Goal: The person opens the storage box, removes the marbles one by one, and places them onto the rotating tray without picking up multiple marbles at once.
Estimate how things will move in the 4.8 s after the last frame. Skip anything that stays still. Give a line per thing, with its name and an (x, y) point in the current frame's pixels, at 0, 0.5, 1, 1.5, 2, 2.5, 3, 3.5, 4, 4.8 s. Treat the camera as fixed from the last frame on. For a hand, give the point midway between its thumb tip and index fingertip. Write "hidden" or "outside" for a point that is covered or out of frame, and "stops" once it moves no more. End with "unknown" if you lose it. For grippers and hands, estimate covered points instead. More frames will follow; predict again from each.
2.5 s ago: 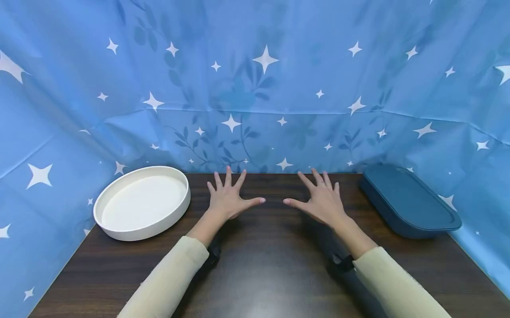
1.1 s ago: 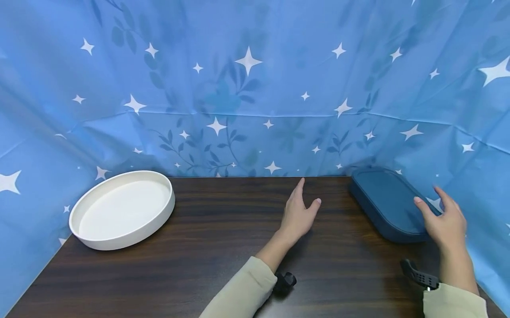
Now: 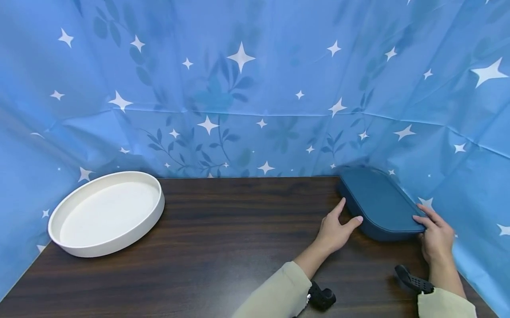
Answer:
dark blue storage box: (378, 215) (364, 213) (352, 213) (333, 212) (312, 213) (290, 214) (264, 214) (246, 214) stops
dark blue box lid: (382, 199) (367, 198) (354, 197) (335, 197) (314, 198) (290, 200) (264, 200) (246, 199) stops
left hand: (357, 206) (350, 205) (339, 206) (321, 206) (297, 206) (271, 208) (243, 210) (223, 211) (222, 211) (218, 208)
right hand: (422, 209) (400, 207) (389, 204) (371, 202) (349, 203) (325, 204) (298, 204) (277, 205) (261, 208) (231, 227)

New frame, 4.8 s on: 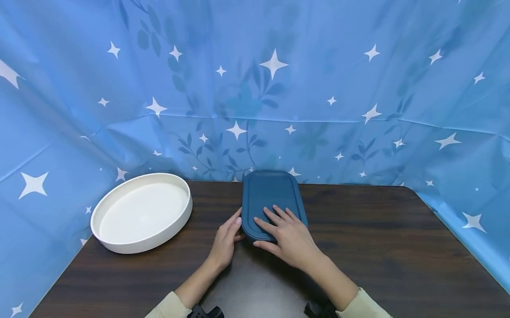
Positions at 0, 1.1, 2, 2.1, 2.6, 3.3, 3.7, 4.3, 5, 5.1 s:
dark blue box lid: (273, 205) (273, 206) (279, 190) (283, 187) (310, 187) (319, 197) (320, 197) (327, 201) (331, 208) (330, 210)
right hand: (258, 233) (257, 235) (278, 213) (286, 209) (333, 200) (350, 206) (345, 212) (356, 203) (363, 217) (363, 219)

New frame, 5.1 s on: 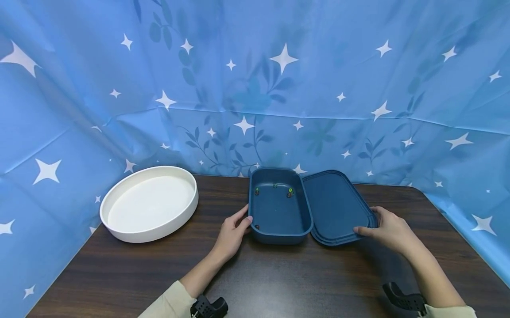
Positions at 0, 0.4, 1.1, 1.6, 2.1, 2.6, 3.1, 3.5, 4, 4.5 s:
left hand: (254, 210) (254, 210) (254, 210) (254, 210) (254, 211) (254, 210) (232, 198) (171, 184) (116, 195) (104, 206)
right hand: (369, 218) (367, 226) (366, 225) (327, 197) (311, 197) (312, 202) stops

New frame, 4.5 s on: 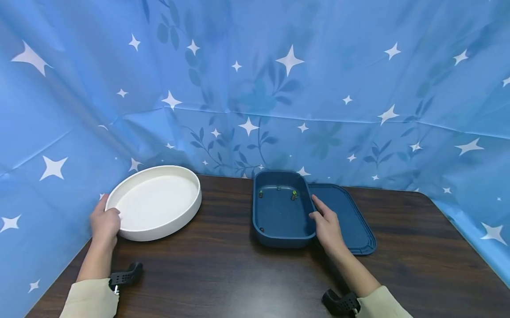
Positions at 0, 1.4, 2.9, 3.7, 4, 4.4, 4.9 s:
round white rotating tray: (153, 202) (181, 207) (204, 211) (204, 211) (206, 212) stops
left hand: (108, 204) (141, 194) (168, 196) (166, 197) (169, 199) (173, 197) (174, 196)

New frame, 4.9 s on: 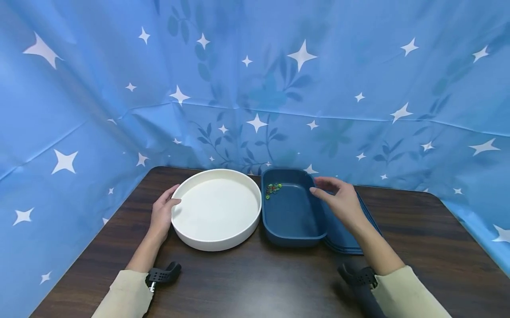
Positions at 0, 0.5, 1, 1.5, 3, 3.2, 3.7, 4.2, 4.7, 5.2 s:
green glass marble: (268, 197) (268, 197) (268, 197) (268, 201) (224, 195) (222, 198) (221, 208) (223, 217) stops
right hand: (317, 184) (280, 186) (275, 194) (272, 200) (228, 193) (225, 198) (226, 207) (228, 197) (267, 183) (274, 193)

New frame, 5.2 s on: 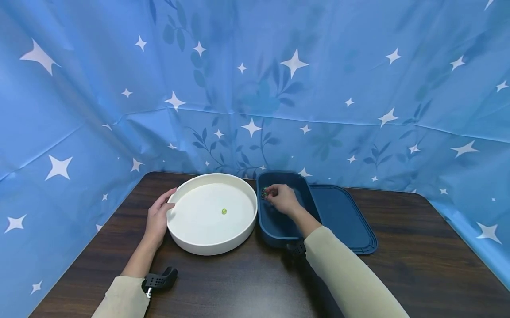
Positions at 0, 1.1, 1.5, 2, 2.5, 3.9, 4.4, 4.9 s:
dark glass marble: hidden (263, 204) (264, 195) (235, 202) (212, 215) stops
right hand: (269, 196) (267, 205) (267, 197) (238, 204) (217, 219) (269, 197) (268, 201) (266, 206)

